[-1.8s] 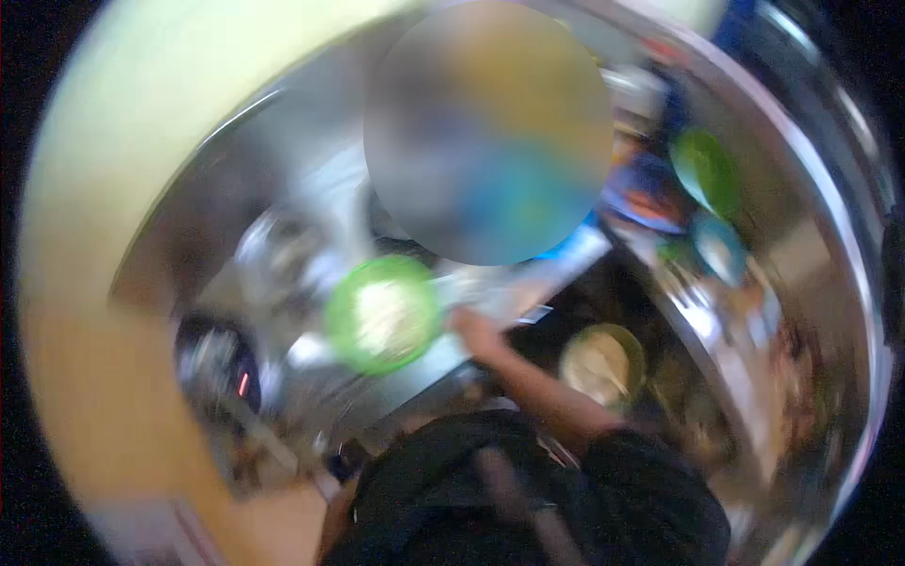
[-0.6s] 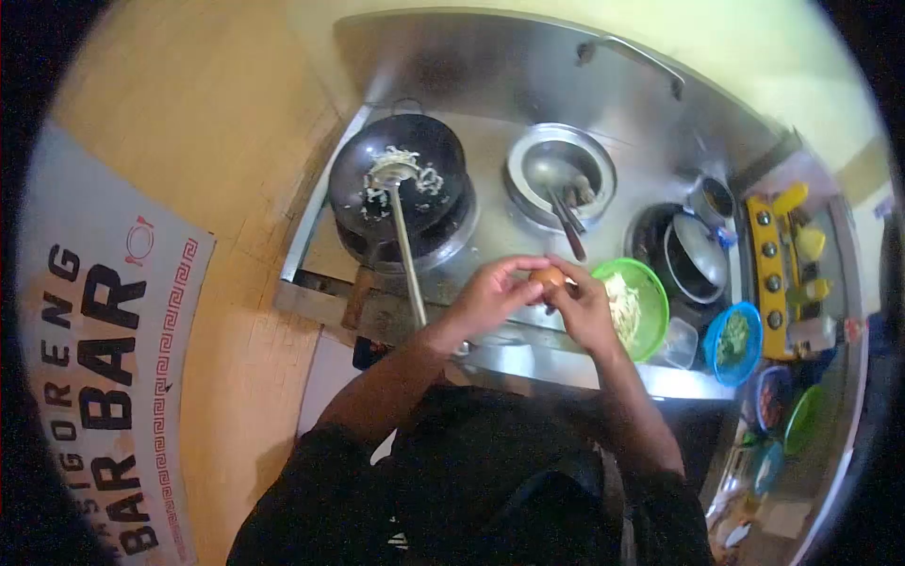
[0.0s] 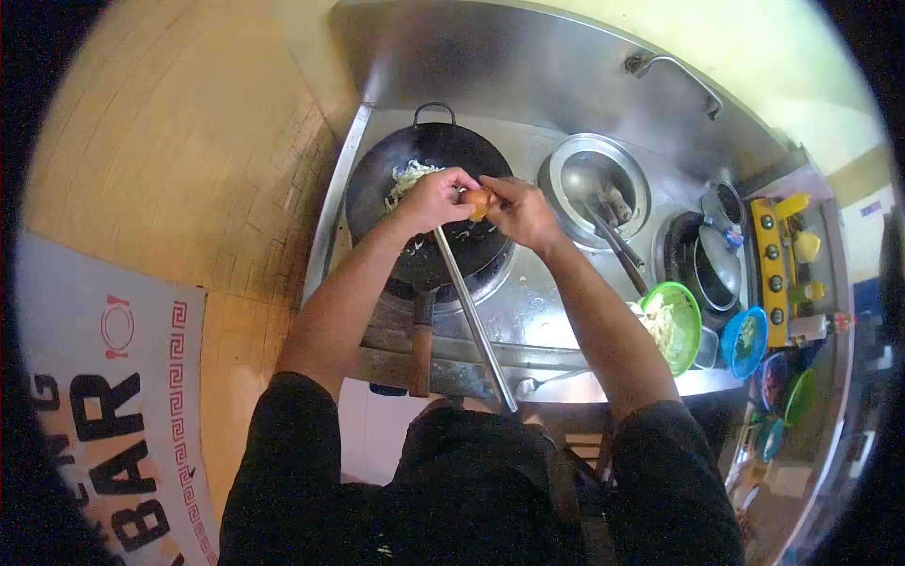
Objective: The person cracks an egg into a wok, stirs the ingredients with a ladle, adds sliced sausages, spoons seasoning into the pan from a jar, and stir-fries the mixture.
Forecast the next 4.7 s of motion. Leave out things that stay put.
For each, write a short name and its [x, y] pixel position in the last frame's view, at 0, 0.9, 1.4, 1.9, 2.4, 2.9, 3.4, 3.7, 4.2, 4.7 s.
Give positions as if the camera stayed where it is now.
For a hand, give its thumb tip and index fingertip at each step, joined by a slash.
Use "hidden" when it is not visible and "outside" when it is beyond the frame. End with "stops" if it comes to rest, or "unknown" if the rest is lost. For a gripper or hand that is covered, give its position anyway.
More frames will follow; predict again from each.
brown egg: [478, 201] [487, 224] [377, 423] hidden hidden hidden hidden hidden hidden hidden
long steel ladle: [468, 301] [468, 301] [468, 301] [468, 301] [459, 273] [493, 281] [475, 303] [482, 302] [472, 284] [513, 329]
left hand: [471, 206]/[475, 190] [474, 235]/[471, 225] [381, 432]/[370, 418] [361, 481]/[352, 470] [424, 412]/[424, 423] [366, 408]/[383, 425] [309, 403]/[325, 411] [335, 380]/[339, 380] [473, 305]/[472, 288] [566, 195]/[574, 187]
right hand: [492, 204]/[486, 180] [496, 236]/[486, 211] [384, 434]/[377, 410] [510, 465]/[511, 450] [491, 371]/[506, 323] [517, 348]/[522, 316] [534, 375]/[530, 339] [535, 365]/[530, 329] [514, 364]/[513, 323] [596, 388]/[594, 368]

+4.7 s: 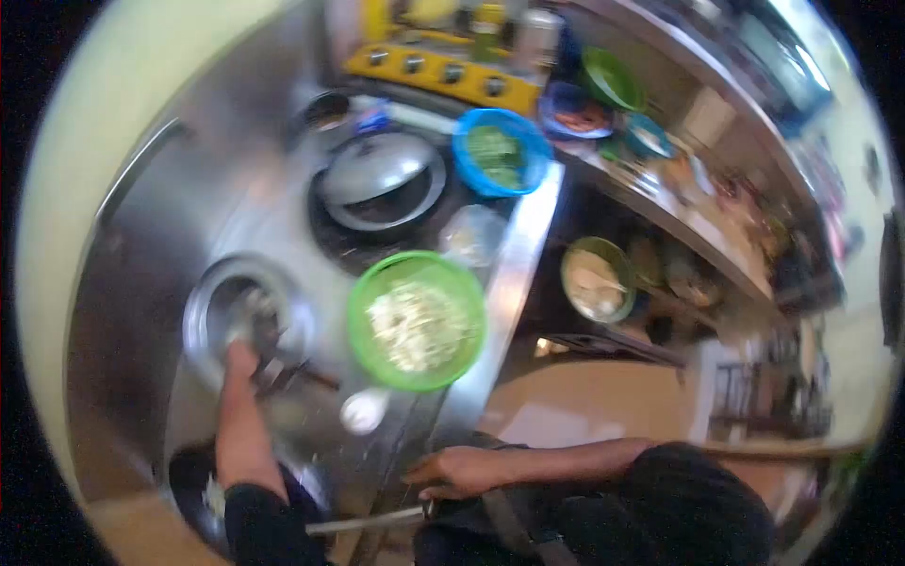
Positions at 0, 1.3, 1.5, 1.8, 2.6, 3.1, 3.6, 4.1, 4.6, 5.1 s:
long steel ladle: [346, 525] [346, 525] [346, 525] [346, 525] [301, 545] [307, 557] [282, 545] [298, 562] [268, 537] outside
left hand: [250, 345]/[246, 329] [469, 515]/[442, 507] [498, 535]/[482, 530] [426, 503]/[416, 498] [419, 538]/[418, 528] [405, 527]/[404, 520] outside outside [413, 524]/[418, 515] [434, 565]/[434, 563]
right hand: [429, 495]/[409, 477] [660, 199]/[639, 202] [659, 160]/[639, 162] [669, 150]/[660, 167] [375, 536]/[328, 527] [359, 563]/[326, 551] [350, 547]/[308, 542] [360, 565]/[318, 560] [335, 558]/[288, 544] outside

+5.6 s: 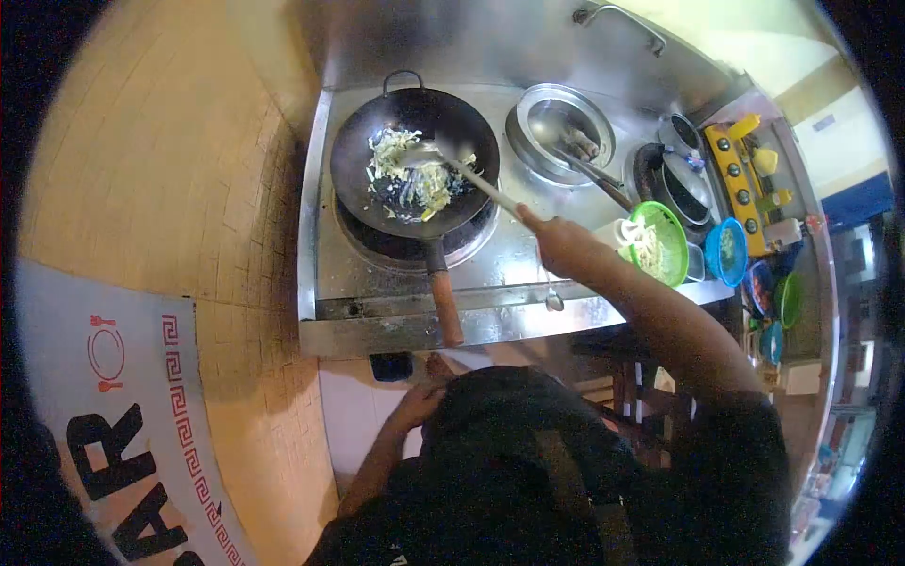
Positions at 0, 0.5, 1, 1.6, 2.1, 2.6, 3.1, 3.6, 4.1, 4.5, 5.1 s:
long steel ladle: [485, 187] [492, 215] [511, 193] [492, 211] [526, 232] [522, 214] [555, 243] [433, 272] [354, 266] [356, 263] [438, 225]
light blue plastic bowl: [772, 342] [772, 342] [772, 342] [772, 342] [772, 342] [772, 342] [772, 344] [749, 257] [453, 163] [443, 154] [776, 288]
left hand: [445, 396]/[442, 394] [567, 347]/[563, 322] [559, 334]/[554, 325] [490, 372]/[489, 365] [531, 266]/[534, 264] [543, 219]/[548, 222] [568, 279]/[561, 291] [455, 343]/[444, 352] [370, 373]/[352, 372] [363, 387]/[349, 381] [479, 326]/[465, 330]
right hand: [556, 251]/[530, 210] [555, 257]/[530, 221] [565, 245]/[543, 212] [557, 266]/[536, 228] [682, 274]/[669, 252] [772, 385]/[764, 386] [757, 363]/[757, 362] [766, 287]/[757, 279] [487, 189]/[460, 139] [481, 171]/[451, 122] [778, 314]/[774, 310]

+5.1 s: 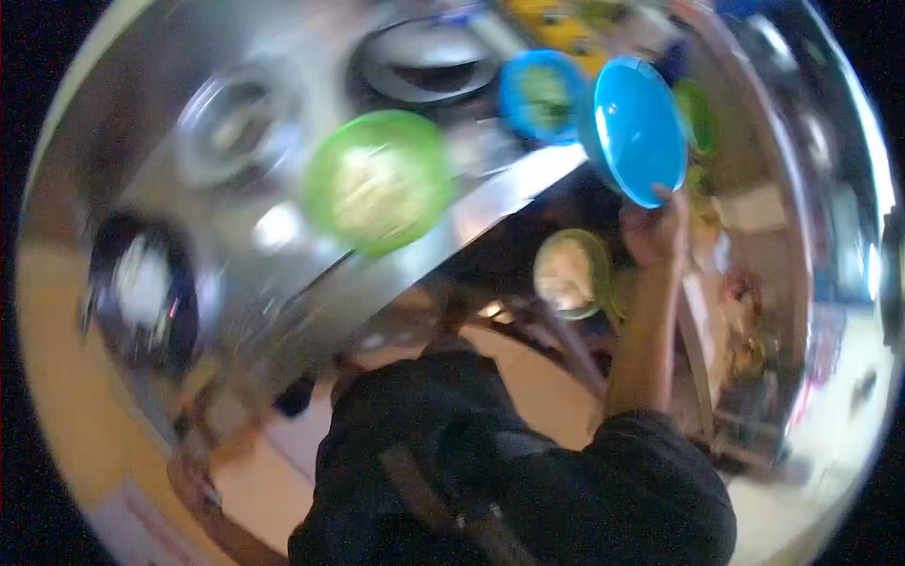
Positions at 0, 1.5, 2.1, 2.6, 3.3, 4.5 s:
long steel ladle: [120, 393] [157, 365] [130, 373] [106, 386] [111, 391] [88, 383]
light blue plastic bowl: [635, 132] [696, 195] stops
left hand: [200, 432]/[204, 432] [222, 438]/[211, 413] [158, 386]/[137, 372] [120, 337]/[132, 348] [135, 365]/[139, 374] [99, 341]/[108, 351]
right hand: [657, 180]/[649, 170] [204, 399]/[205, 374] [165, 424]/[156, 376] [119, 464]/[114, 451] [130, 488]/[117, 463] [99, 447]/[94, 438]

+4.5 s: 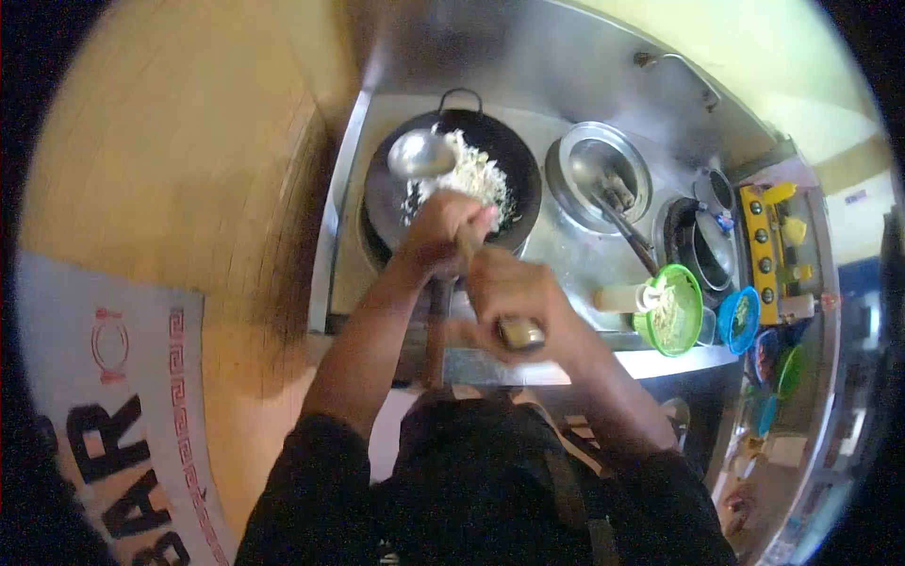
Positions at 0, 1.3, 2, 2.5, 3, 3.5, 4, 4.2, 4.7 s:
long steel ladle: [464, 238] [502, 258] [510, 252] [481, 297] [472, 250] [502, 271] [459, 295] [460, 282] [486, 262]
left hand: [491, 220]/[470, 232] [532, 239]/[516, 242] [540, 235]/[518, 243] [521, 281]/[498, 286] [508, 233]/[486, 243] [532, 259]/[512, 261] [497, 280]/[472, 289] [495, 262]/[466, 270] [522, 252]/[499, 261]
right hand: [464, 324]/[501, 318] [500, 316]/[527, 323] [525, 319]/[556, 329] [499, 385]/[526, 388] [482, 316]/[506, 323] [505, 340]/[531, 349] [467, 377]/[499, 378] [470, 355]/[499, 359] [506, 337]/[527, 340]

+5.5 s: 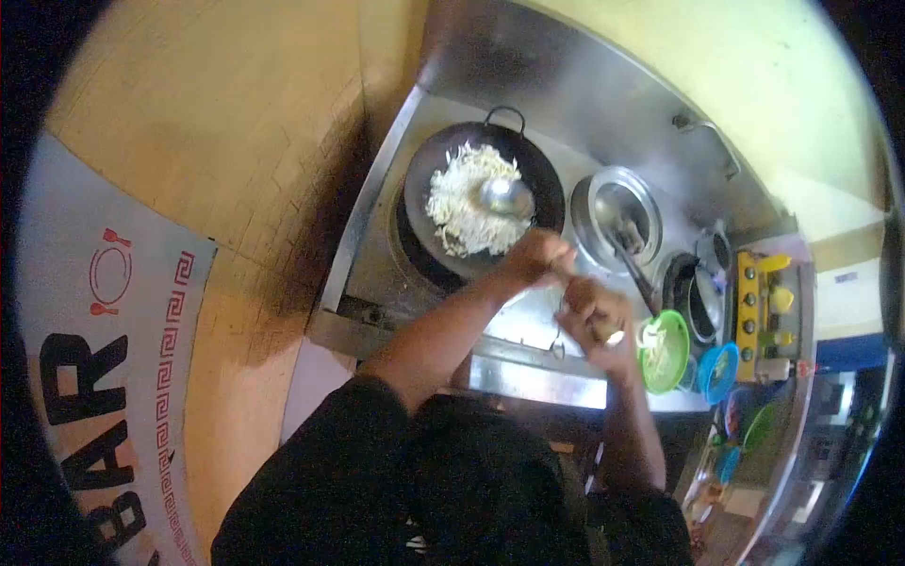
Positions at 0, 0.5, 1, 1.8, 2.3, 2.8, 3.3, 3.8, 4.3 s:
long steel ladle: [557, 266] [540, 278] [526, 257] [536, 324] [566, 366] [539, 340] [534, 305] [535, 274] [608, 326]
black wok with wooden handle: [484, 198] [484, 198] [484, 198] [487, 203] [490, 215] [486, 224] [486, 213] [486, 220] [488, 226]
left hand: [575, 261]/[552, 264] [518, 317]/[523, 288] [445, 392]/[436, 388] [479, 344]/[484, 359] [502, 355]/[497, 361] [497, 371]/[490, 383] [492, 350]/[487, 361] [506, 351]/[501, 367] [515, 364]/[510, 375]
right hand: [559, 322]/[582, 329] [552, 363]/[555, 331] [571, 329]/[573, 294] [573, 387]/[570, 348] [607, 426]/[606, 385] [577, 421]/[571, 376] [560, 378]/[560, 336] [558, 351]/[557, 306] [666, 387]/[647, 351]

